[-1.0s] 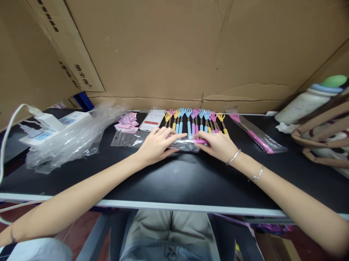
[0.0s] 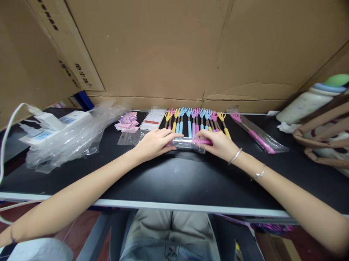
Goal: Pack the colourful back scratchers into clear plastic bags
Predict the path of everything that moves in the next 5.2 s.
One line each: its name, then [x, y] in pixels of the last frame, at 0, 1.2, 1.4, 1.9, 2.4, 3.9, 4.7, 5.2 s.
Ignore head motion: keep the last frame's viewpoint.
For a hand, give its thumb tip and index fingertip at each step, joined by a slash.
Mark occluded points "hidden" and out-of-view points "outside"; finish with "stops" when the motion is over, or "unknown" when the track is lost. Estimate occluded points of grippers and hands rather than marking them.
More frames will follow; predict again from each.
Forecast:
pink back scratcher: [182, 141] [172, 143] [173, 143] [169, 142] [168, 145] [176, 133] [178, 135] [178, 131]
clear plastic bag: [161, 141] [162, 143] [162, 143] [162, 143] [164, 145] [173, 136] [174, 137] [174, 134]
left hand: [176, 147]/[181, 136] [170, 143]/[180, 139] [170, 142]/[180, 138] [170, 142]/[178, 138] [175, 145]/[181, 143] [174, 139]/[170, 135] [173, 141]/[171, 139] [172, 135]/[170, 132]
right hand: [196, 142]/[197, 141] [196, 150]/[194, 148] [196, 151]/[193, 147] [202, 151]/[194, 147] [195, 155]/[192, 148] [210, 124]/[206, 122] [213, 118]/[213, 120] [214, 119]/[217, 117]

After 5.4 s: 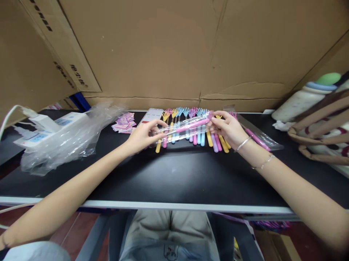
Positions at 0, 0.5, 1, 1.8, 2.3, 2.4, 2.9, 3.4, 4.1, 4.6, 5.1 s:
pink back scratcher: [174, 130] [175, 130] [178, 127] [205, 111] [191, 123] [189, 125] [183, 133] stops
clear plastic bag: [171, 133] [172, 131] [174, 127] [206, 109] [192, 126] [189, 129] [183, 130] stops
left hand: [167, 135]/[166, 128] [166, 135]/[165, 127] [164, 131]/[163, 124] [158, 122]/[160, 114] [169, 139]/[173, 139] [172, 142]/[177, 141] [182, 159]/[181, 152] [180, 155]/[175, 152] [178, 151]/[175, 149] [176, 150]/[181, 147] [177, 149]/[178, 149]
right hand: [210, 119]/[214, 115] [208, 122]/[212, 120] [205, 122]/[207, 117] [239, 98]/[240, 99] [201, 137]/[196, 137] [195, 142]/[191, 143] [185, 156]/[188, 151] [185, 156]/[187, 156] [187, 149]/[189, 150] [187, 150]/[183, 151] [188, 150]/[185, 151]

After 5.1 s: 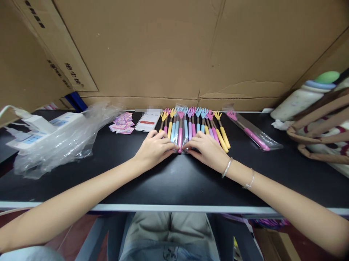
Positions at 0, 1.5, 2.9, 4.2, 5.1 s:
left hand: [176, 150]/[177, 149] [170, 160]/[178, 152] [175, 149]/[178, 146] [178, 153]/[187, 154] [179, 156]/[182, 148]
right hand: [187, 150]/[184, 151] [198, 163]/[185, 153] [186, 152]/[184, 149] [186, 140]/[186, 141] [184, 151]/[185, 143]

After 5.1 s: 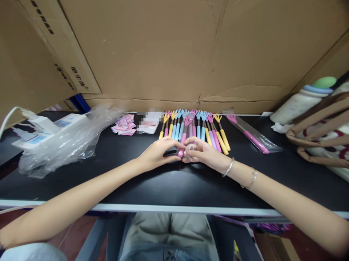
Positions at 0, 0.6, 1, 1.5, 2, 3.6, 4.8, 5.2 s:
pink back scratcher: [184, 134] [183, 135] [183, 135] [182, 134] [182, 131] [265, 126] [253, 129] [259, 132]
clear plastic bag: [187, 133] [186, 134] [186, 134] [186, 133] [186, 129] [263, 123] [254, 128] [260, 131]
left hand: [180, 158]/[183, 150] [180, 157]/[183, 152] [181, 157]/[181, 154] [179, 155]/[177, 156] [179, 155]/[174, 157] [172, 150]/[173, 156] [173, 151]/[175, 156] [173, 152]/[175, 155]
right hand: [185, 152]/[185, 144] [185, 158]/[184, 144] [184, 156]/[185, 143] [182, 160]/[183, 144] [181, 160]/[182, 145] [271, 132]/[270, 135] [241, 132]/[237, 130] [186, 160]/[186, 162]

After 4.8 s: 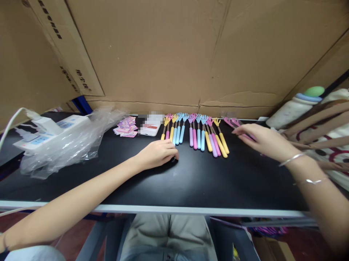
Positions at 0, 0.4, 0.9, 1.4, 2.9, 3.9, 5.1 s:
right hand: [239, 136]/[235, 134] [187, 162]/[186, 164] stops

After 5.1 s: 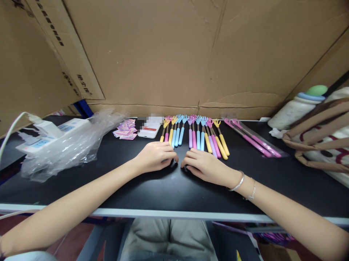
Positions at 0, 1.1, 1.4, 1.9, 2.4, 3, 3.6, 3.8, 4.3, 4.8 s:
clear plastic bag: hidden hidden hidden hidden hidden [94, 135] [166, 134] [168, 164] [180, 161] [179, 158]
left hand: [171, 155]/[175, 160] [161, 141]/[164, 144] [127, 117]/[132, 118] [95, 109]/[95, 108] [110, 120]/[104, 119] [111, 123]/[106, 120] [165, 128]/[165, 124] [178, 144]/[176, 139] [182, 157]/[182, 150] [180, 155]/[181, 149]
right hand: [188, 164]/[184, 168] [188, 164]/[184, 168] [188, 165]/[184, 168] [188, 166]/[184, 169] [188, 166]/[184, 168] [188, 166]/[184, 168] [187, 159]/[182, 155] [190, 149]/[186, 148] [196, 140]/[196, 143] [204, 131]/[201, 138]

